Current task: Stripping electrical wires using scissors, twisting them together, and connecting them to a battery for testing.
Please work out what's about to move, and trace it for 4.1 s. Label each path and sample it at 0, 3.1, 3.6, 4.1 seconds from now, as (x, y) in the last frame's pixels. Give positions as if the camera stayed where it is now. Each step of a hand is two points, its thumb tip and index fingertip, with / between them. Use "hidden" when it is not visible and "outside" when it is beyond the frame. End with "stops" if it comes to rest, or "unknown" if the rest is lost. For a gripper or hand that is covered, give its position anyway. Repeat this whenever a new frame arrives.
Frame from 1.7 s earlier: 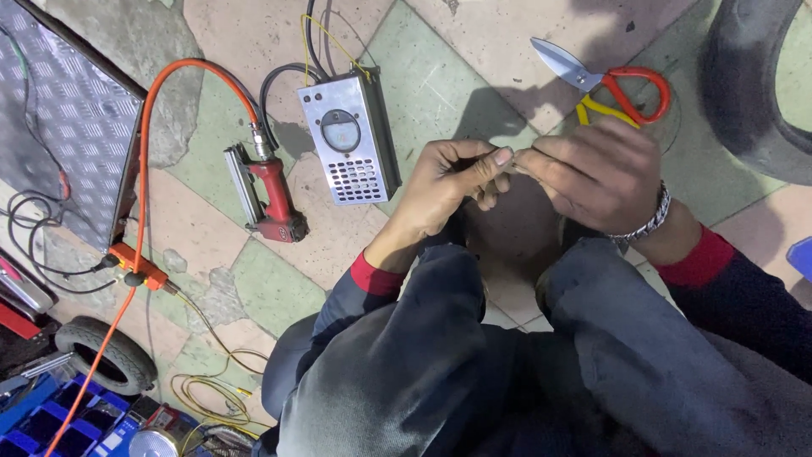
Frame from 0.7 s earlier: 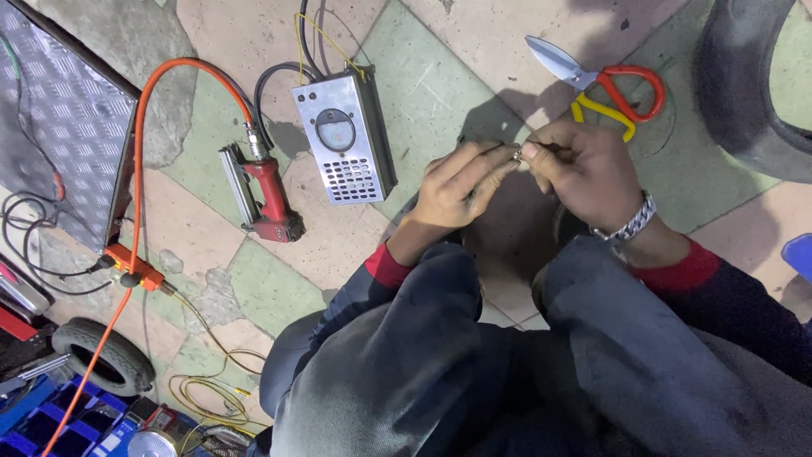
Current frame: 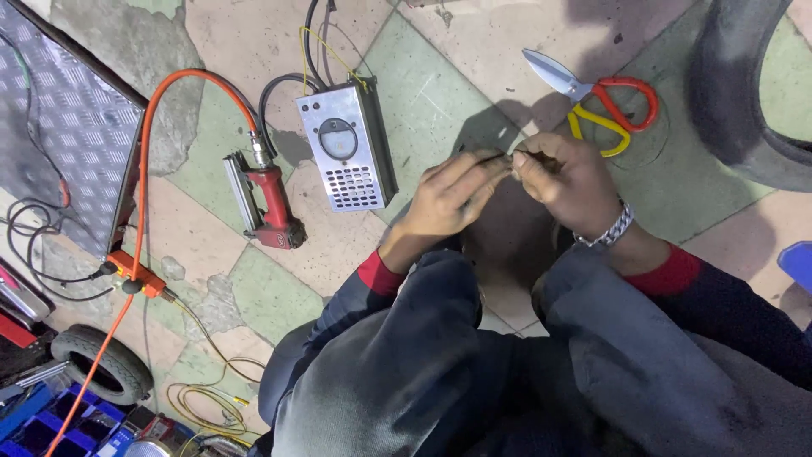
thin red wire: (511, 160) outside outside outside
left hand: (506, 172)/(515, 162) outside outside outside

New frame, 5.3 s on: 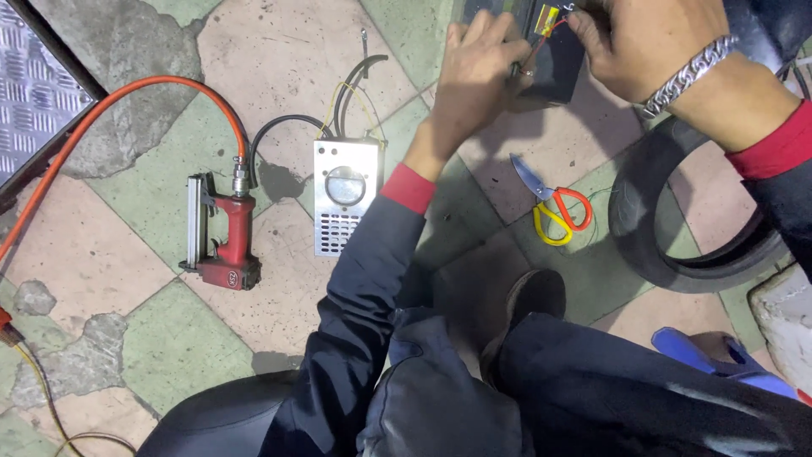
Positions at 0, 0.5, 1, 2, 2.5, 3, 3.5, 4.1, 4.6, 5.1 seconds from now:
scissors with red and yellow handles: (548, 196) (548, 196) (548, 196) (548, 196) (548, 196) (548, 196) (548, 196) (560, 193) (640, 212) (640, 212)
thin red wire: (546, 36) (563, 43) (568, 82) (535, 140) (536, 155) (531, 156) (534, 135) (549, 119) (567, 126) (545, 122)
small metal screw: hidden hidden hidden hidden (449, 214) hidden hidden hidden hidden (483, 221)
left hand: (523, 79)/(517, 70) (524, 76)/(513, 77) (518, 67)/(520, 71) (519, 116)/(518, 112) (442, 204)/(442, 203) (472, 211)/(468, 193) (559, 202)/(565, 200) (571, 183)/(576, 177) (569, 161)/(575, 152) (412, 33)/(429, 46)

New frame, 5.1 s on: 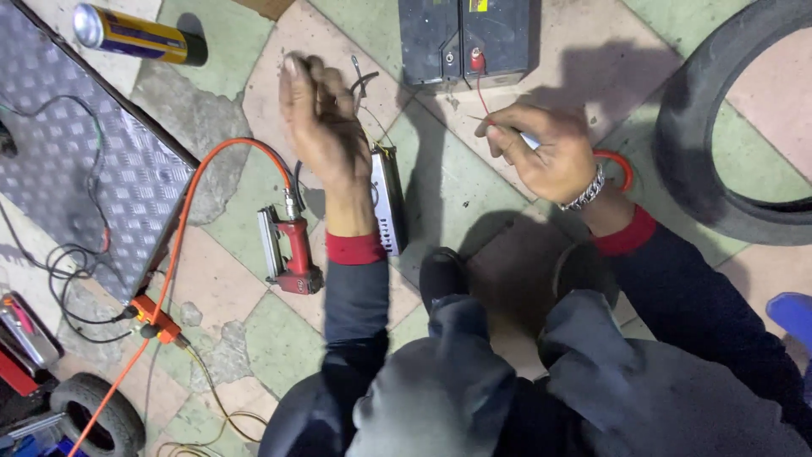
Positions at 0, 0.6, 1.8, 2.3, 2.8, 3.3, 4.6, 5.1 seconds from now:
scissors with red and yellow handles: (601, 161) (601, 161) (601, 161) (601, 161) (601, 161) (601, 161) (601, 161) (571, 159)
thin red wire: (483, 102) (476, 96) (492, 105) (503, 105) (496, 121) (490, 123) (493, 123) (475, 146)
left hand: (312, 74)/(338, 76) (446, 140)/(450, 128) (435, 190)/(448, 177) (447, 174)/(454, 192) (451, 184)/(447, 182) (452, 185)/(441, 191) (455, 194)/(451, 200) (463, 209)/(465, 207)
right hand: (489, 127)/(482, 128) (474, 146)/(472, 135) (480, 165)/(470, 165) (480, 158)/(476, 162) (488, 151)/(486, 172) (476, 161)/(477, 174) (477, 162)/(482, 183) (583, 205)/(590, 156)

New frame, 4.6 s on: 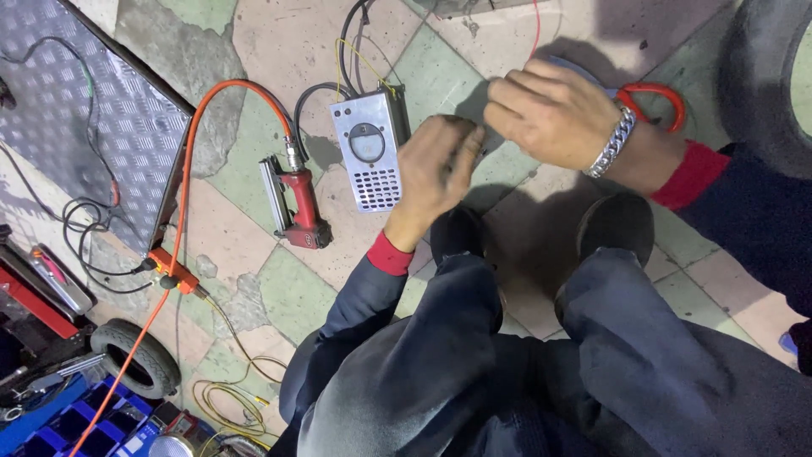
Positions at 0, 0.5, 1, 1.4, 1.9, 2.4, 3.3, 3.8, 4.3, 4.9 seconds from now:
scissors with red and yellow handles: (615, 94) (617, 90) (582, 156) (526, 169) (539, 171) (586, 176) (652, 86) (642, 140) (540, 177) (533, 170)
thin red wire: (537, 28) (508, 62) (485, 77) (485, 83) (519, 60) (538, 39) (528, 68) stops
thin green wire: hidden hidden (682, 117) (682, 117) (682, 117) (682, 117) hidden hidden (471, 111) (486, 93)
left hand: (478, 131)/(473, 138) (485, 150)/(488, 148) (473, 151)/(477, 150) (472, 151)/(473, 156) (480, 154)/(482, 158) (519, 153)/(513, 144) (610, 148)/(588, 133) (573, 172)/(576, 158) (469, 158)/(467, 145) (478, 166)/(469, 157)
right hand: (506, 91)/(511, 118) (623, 147)/(640, 86) (583, 208)/(581, 139) (518, 202)/(519, 171) (523, 188)/(529, 167) (579, 197)/(590, 165) (622, 106)/(666, 75) (604, 151)/(640, 120) (532, 211)/(546, 161) (527, 191)/(548, 155)

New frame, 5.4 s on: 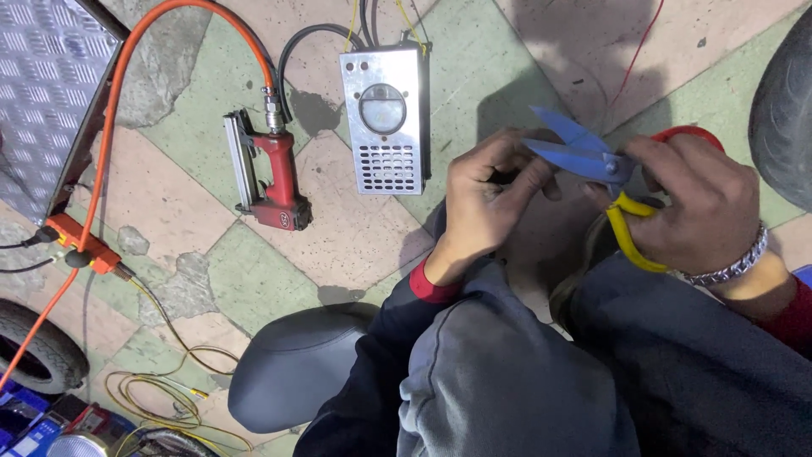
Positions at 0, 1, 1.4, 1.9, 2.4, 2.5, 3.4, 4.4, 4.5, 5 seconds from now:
scissors with red and yellow handles: (614, 170) (617, 180) (614, 195) (736, 125) (680, 117) stops
thin green wire: (590, 83) (606, 104) (622, 115) (570, 192) (516, 109) (553, 150) (616, 47) (458, 146) (478, 162) (575, 145)
left hand: (555, 162)/(555, 150) (546, 169)/(553, 166) (555, 172)/(554, 176) (538, 160)/(542, 151) (530, 142)/(530, 133) (554, 160)/(554, 145) (559, 173)/(555, 164) (435, 187)/(445, 190) (462, 172)/(481, 181) (555, 177)/(557, 161)
right hand: (586, 186)/(626, 155) (593, 194)/(628, 161) (584, 224)/(600, 185) (681, 138)/(698, 123) (658, 137)/(693, 93) (588, 196)/(566, 176) (585, 172)/(576, 161) (667, 175)/(663, 141) (622, 189)/(623, 129) (567, 168)/(570, 164)

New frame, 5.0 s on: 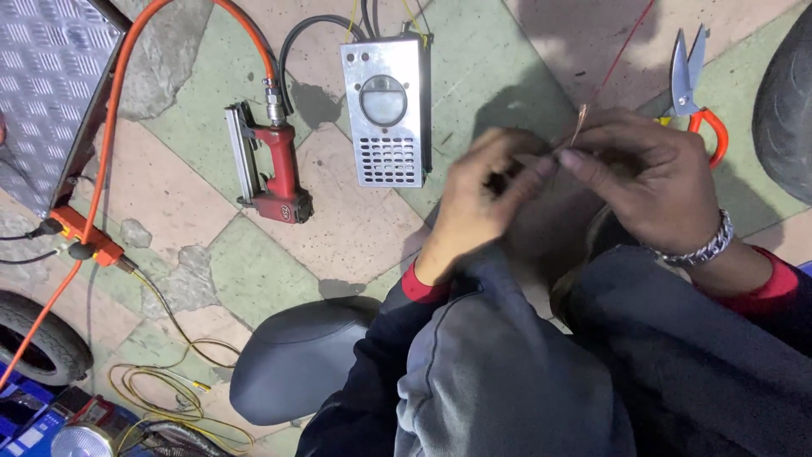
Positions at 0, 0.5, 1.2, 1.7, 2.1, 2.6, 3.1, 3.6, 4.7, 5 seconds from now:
thin green wire: (571, 137) (615, 164) outside hidden outside hidden outside (685, 190) (625, 163) (613, 157)
small metal screw: hidden hidden hidden hidden hidden hidden hidden hidden (499, 126) (573, 145)
left hand: (549, 168)/(553, 153) (614, 176)/(612, 168) unknown
right hand: (562, 160)/(566, 156) (593, 200)/(586, 180) outside outside outside outside outside (767, 76)/(792, 61) (668, 162)/(677, 148) (623, 163)/(617, 159)

